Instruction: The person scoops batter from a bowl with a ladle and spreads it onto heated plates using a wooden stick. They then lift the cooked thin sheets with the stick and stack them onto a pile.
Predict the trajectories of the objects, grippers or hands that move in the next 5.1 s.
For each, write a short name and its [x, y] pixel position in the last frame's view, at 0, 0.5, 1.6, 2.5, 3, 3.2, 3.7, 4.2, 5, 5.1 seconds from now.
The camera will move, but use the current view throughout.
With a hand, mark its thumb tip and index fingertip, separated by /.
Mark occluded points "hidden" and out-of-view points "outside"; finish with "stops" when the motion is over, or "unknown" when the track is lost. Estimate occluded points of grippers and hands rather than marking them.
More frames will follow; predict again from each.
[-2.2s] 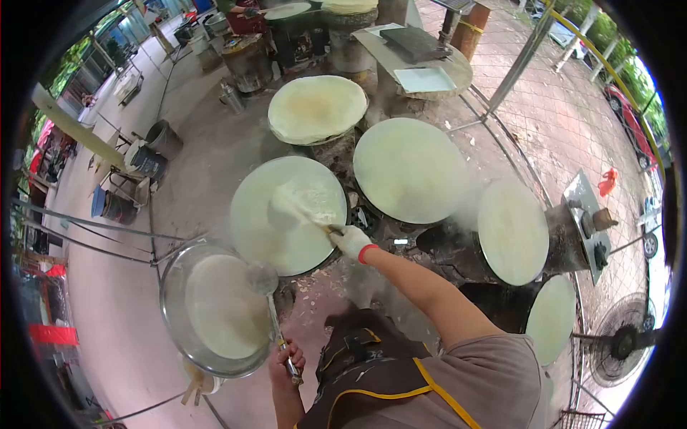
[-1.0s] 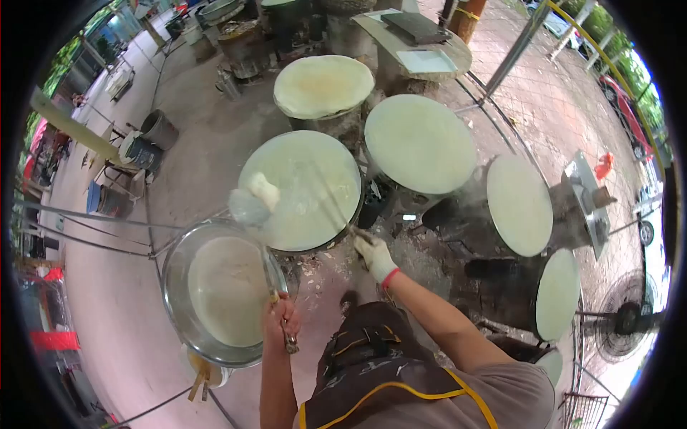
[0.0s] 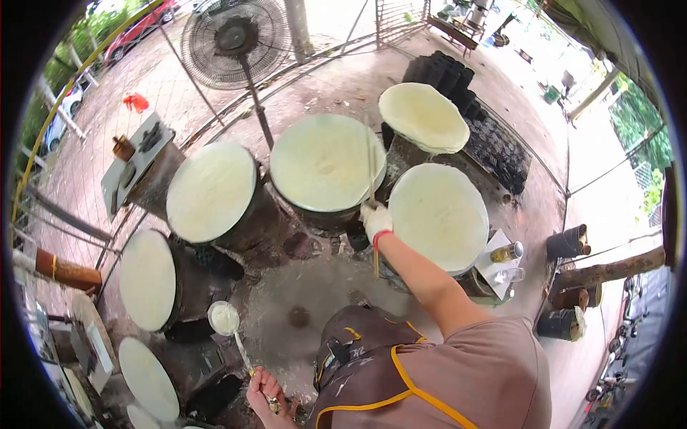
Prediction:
long-handled metal ladle: [243, 352] [274, 294] [319, 282] [289, 281] [311, 241] [290, 274] [288, 414] outside outside hidden
long flat wooden stick: [372, 198] [375, 146] [490, 252] [474, 64] [433, 132] [427, 134] [311, 262] outside outside outside
thin round pale sheet: [326, 163] [326, 156] [440, 219] [446, 127] [425, 116] stops
left hand: [256, 373]/[259, 371] [282, 319]/[286, 315] [313, 300]/[320, 300] [294, 295]/[295, 300] [316, 267]/[326, 279] [301, 295]/[301, 306] [310, 417]/[314, 413] outside outside outside
right hand: [364, 203]/[368, 204] [364, 150]/[365, 156] [481, 253]/[485, 259] [476, 77]/[476, 74] [441, 135]/[438, 134] [437, 138]/[434, 136] [336, 262]/[315, 251] outside outside outside

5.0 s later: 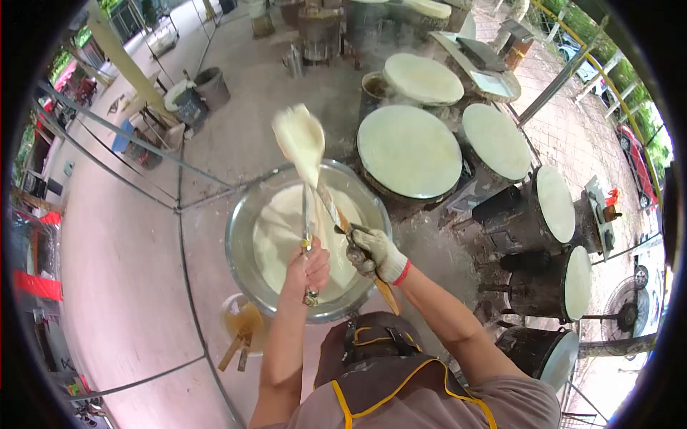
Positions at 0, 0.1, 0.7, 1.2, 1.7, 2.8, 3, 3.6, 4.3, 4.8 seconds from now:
long-handled metal ladle: [307, 204] [295, 170] [508, 344] outside outside [528, 423] [534, 419] [541, 402] [540, 397] [519, 405]
long flat wooden stick: [350, 234] [357, 209] [499, 357] outside outside outside outside outside outside outside
left hand: [314, 247]/[314, 252] [307, 232]/[307, 229] [492, 355]/[488, 358] outside outside [537, 402]/[538, 411] [542, 397]/[541, 406] [538, 390]/[540, 390] [527, 400]/[528, 398] [508, 406]/[512, 403]
right hand: [355, 231]/[344, 235] [371, 221]/[354, 221] [494, 373]/[497, 362] outside outside outside outside outside outside outside

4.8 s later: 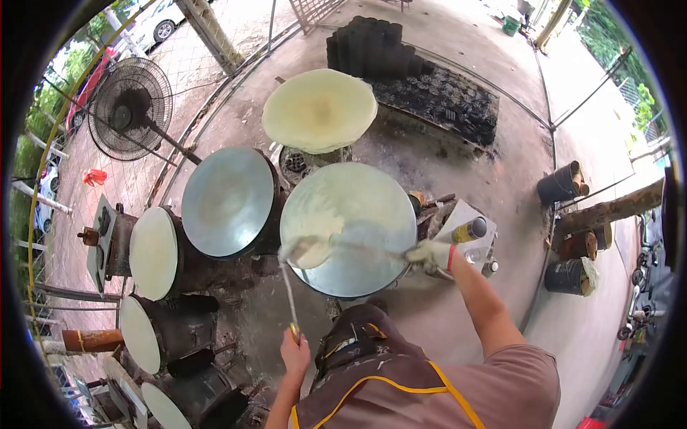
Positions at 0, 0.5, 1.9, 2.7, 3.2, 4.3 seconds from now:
long-handled metal ladle: [290, 294] [313, 318] [212, 354] [280, 369] [319, 367] [325, 353]
long flat wooden stick: [392, 255] [382, 233] [322, 311] [379, 317] [396, 315] [400, 259]
left hand: [301, 336]/[295, 330] [322, 359]/[313, 351] [227, 385]/[226, 378] [290, 397]/[292, 391] [326, 401]/[327, 393] [325, 381]/[327, 376]
right hand: [404, 255]/[406, 261] [379, 244]/[375, 242] [316, 316]/[321, 313] [381, 330]/[382, 326] [405, 328]/[406, 323] [401, 268]/[399, 264]

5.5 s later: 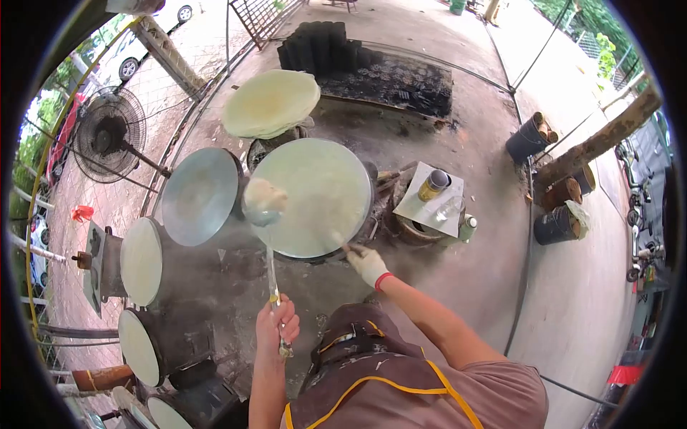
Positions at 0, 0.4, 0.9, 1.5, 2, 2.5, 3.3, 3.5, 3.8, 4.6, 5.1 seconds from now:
long-handled metal ladle: [272, 270] [184, 242] [197, 186] [173, 182] [157, 196] [148, 218] [127, 243] [127, 263] [132, 279] stops
long flat wooden stick: [343, 246] [301, 230] [220, 208] [199, 196] [206, 198] [183, 197] [208, 196] [187, 193] [199, 174] [206, 169] [202, 215]
left hand: [281, 304]/[285, 303] [194, 276]/[196, 273] [195, 209]/[192, 205] [166, 209]/[166, 203] [148, 223]/[148, 207] [139, 244]/[141, 229] [138, 260]/[137, 256] [141, 276]/[140, 274] [145, 290]/[146, 288] [150, 291]/[150, 289] [144, 298]/[146, 294]
right hand: [351, 254]/[352, 248] [303, 240]/[306, 244] [215, 215]/[223, 208] [197, 199]/[202, 197] [198, 195]/[204, 194] [182, 201]/[188, 202] [206, 194]/[209, 197] [190, 193]/[195, 197] [198, 182]/[204, 185] [206, 169]/[210, 172] [206, 210]/[211, 215]

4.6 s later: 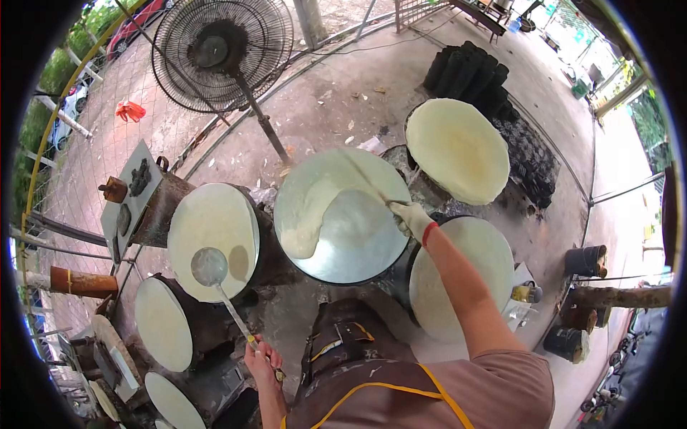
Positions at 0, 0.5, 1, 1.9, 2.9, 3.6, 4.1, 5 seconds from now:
long-handled metal ladle: [234, 314] [234, 321] [187, 345] [196, 359] [297, 373] [270, 353] [265, 339] [298, 341]
long flat wooden stick: [386, 202] [363, 262] [280, 283] [321, 302] [395, 276] [394, 231] [395, 277] [393, 257]
left hand: [262, 343]/[260, 336] [253, 354]/[253, 345] [199, 382]/[202, 370] [207, 391]/[211, 385] [306, 408]/[308, 392] [273, 392]/[279, 378] [270, 376]/[273, 365] [299, 371]/[300, 363]
right hand: [391, 205]/[387, 207] [375, 263]/[373, 266] [279, 287]/[278, 284] [317, 298]/[317, 296] [394, 289]/[396, 289] [392, 243]/[400, 230] [390, 286]/[390, 278] [390, 259]/[391, 249]

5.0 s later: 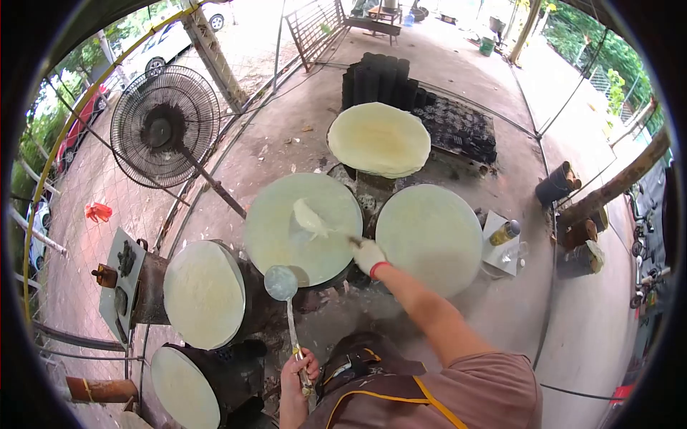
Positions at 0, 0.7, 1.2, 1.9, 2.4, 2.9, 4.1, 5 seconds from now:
long-handled metal ladle: [293, 330] [287, 313] [277, 302] [219, 425] outside outside [175, 413] [225, 330]
long flat wooden stick: [352, 240] [338, 249] [353, 268] [227, 343] [174, 366] [144, 370] [196, 269] [367, 145]
thin round pale sheet: [185, 388] [185, 388] [185, 388] [185, 388] [185, 388] [170, 400] [185, 300] [375, 121]
left hand: [305, 359]/[304, 352] [303, 329]/[302, 335] [291, 328]/[293, 332] [231, 428]/outside outside outside [185, 423]/[187, 426] [235, 345]/[240, 358]
right hand: [350, 242]/[349, 236] [346, 252]/[343, 251] [356, 277]/[353, 271] [234, 353]/[236, 352] [173, 373]/[183, 365] [153, 386]/[158, 383] [191, 283]/[198, 277] [373, 143]/[371, 142]

